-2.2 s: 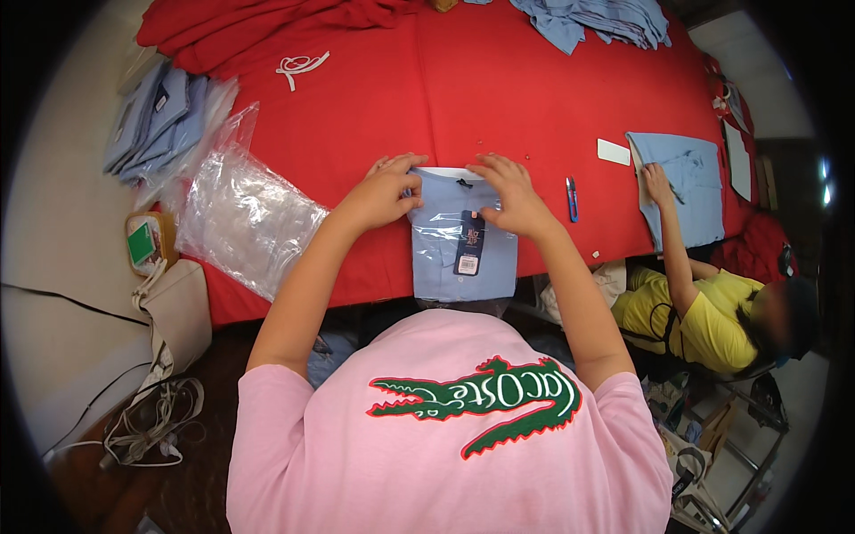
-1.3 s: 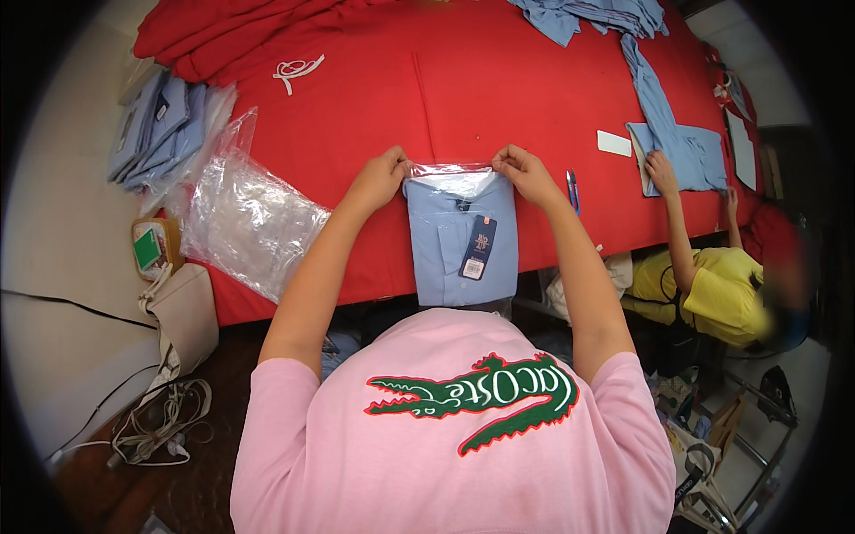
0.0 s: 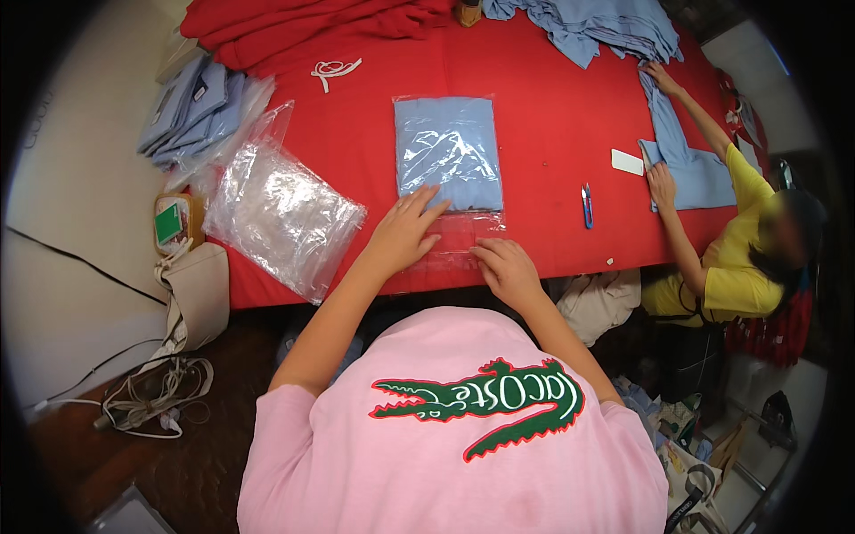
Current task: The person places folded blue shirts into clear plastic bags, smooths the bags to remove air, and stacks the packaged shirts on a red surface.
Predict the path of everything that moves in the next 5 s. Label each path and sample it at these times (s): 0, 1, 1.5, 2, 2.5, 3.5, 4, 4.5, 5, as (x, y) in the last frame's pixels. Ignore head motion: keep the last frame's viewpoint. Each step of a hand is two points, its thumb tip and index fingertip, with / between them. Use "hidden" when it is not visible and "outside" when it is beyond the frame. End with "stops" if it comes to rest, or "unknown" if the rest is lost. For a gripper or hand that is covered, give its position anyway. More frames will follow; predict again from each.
folded blue shirt in clear bag: (448, 155) (450, 167) (451, 167) (450, 190) (449, 187) (467, 185) (483, 205) (473, 198) (417, 207)
left hand: (435, 235)/(447, 202) (461, 163)/(468, 134) (454, 199)/(465, 165) (415, 288)/(420, 271) (410, 205)/(400, 201) (410, 200)/(415, 187) (413, 199)/(410, 203) (462, 253)/(457, 247) (414, 231)/(413, 218)
right hand: (484, 264)/(477, 249) (463, 161)/(471, 132) (474, 199)/(471, 167) (500, 285)/(496, 274) (497, 215)/(505, 219) (517, 192)/(519, 168) (539, 170)/(545, 156) (530, 222)/(514, 223) (481, 228)/(473, 237)

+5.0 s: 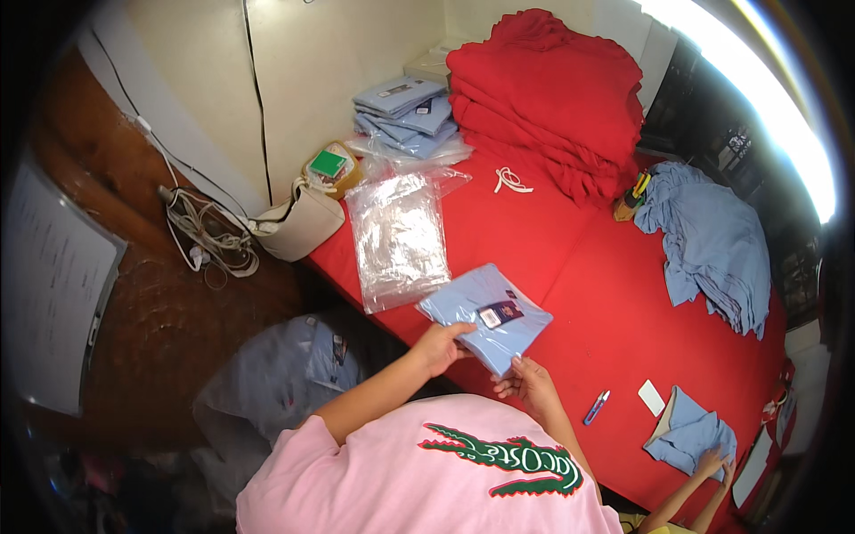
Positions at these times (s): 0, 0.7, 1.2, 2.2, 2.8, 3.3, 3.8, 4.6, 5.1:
folded blue shirt in clear bag: (486, 315) (402, 91) stops
stack of clear plastic bags: (399, 240) (399, 240) (397, 240) (404, 241) (421, 254) (425, 253) (416, 248) stops
single clear plastic bag: hidden hidden hidden (419, 283) (470, 323) (479, 336) (489, 323) (506, 322) (485, 355)
left hand: (473, 324)/(478, 318) (390, 128)/(385, 127) (383, 298)/(394, 280) (400, 304)/(412, 289) (436, 248)/(446, 234) (474, 292)/(492, 270) (472, 279)/(486, 257) (470, 289)/(483, 256) (470, 285)/(488, 269)
right hand: (514, 361)/(503, 363) (468, 330)/(470, 329) (431, 302)/(435, 291) (438, 288)/(453, 262) (500, 347)/(501, 346) (517, 357)/(512, 372) (525, 340)/(543, 346) (560, 342)/(564, 343) (500, 398)/(507, 401)

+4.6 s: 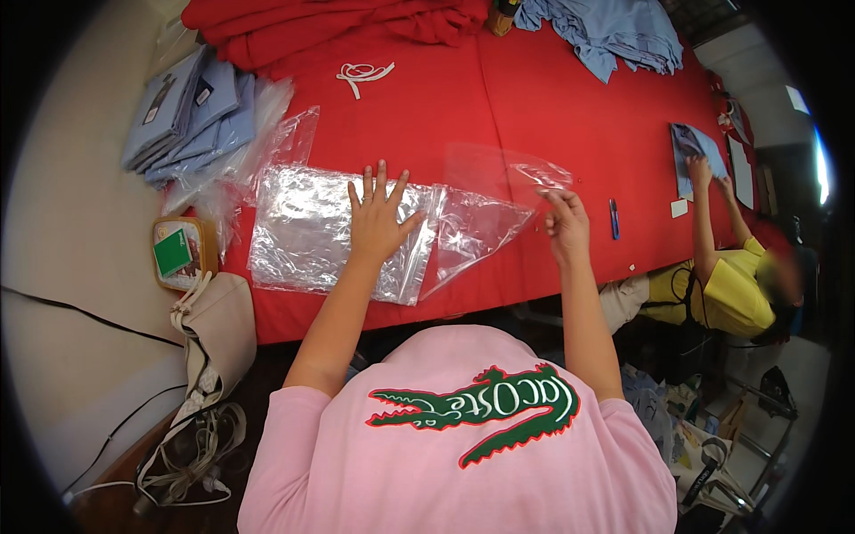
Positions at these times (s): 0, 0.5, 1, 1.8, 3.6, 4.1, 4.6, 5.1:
single clear plastic bag: (486, 214) (487, 253) (480, 296) (646, 340) (621, 340) (615, 333) (578, 334) (571, 337)
left hand: (422, 213)/(404, 171) (418, 209)/(421, 179) (416, 213)/(421, 185) (542, 271)/(554, 305) (609, 345)/(615, 300) (593, 335)/(585, 335) (552, 336)/(547, 335) (554, 347)/(547, 346)
right hand: (554, 194)/(556, 192) (534, 278)/(540, 274) (519, 338)/(522, 342) (651, 339)/(652, 338) (642, 328)/(638, 324) (642, 340)/(639, 335) (607, 344)/(606, 341) (594, 340)/(591, 336)

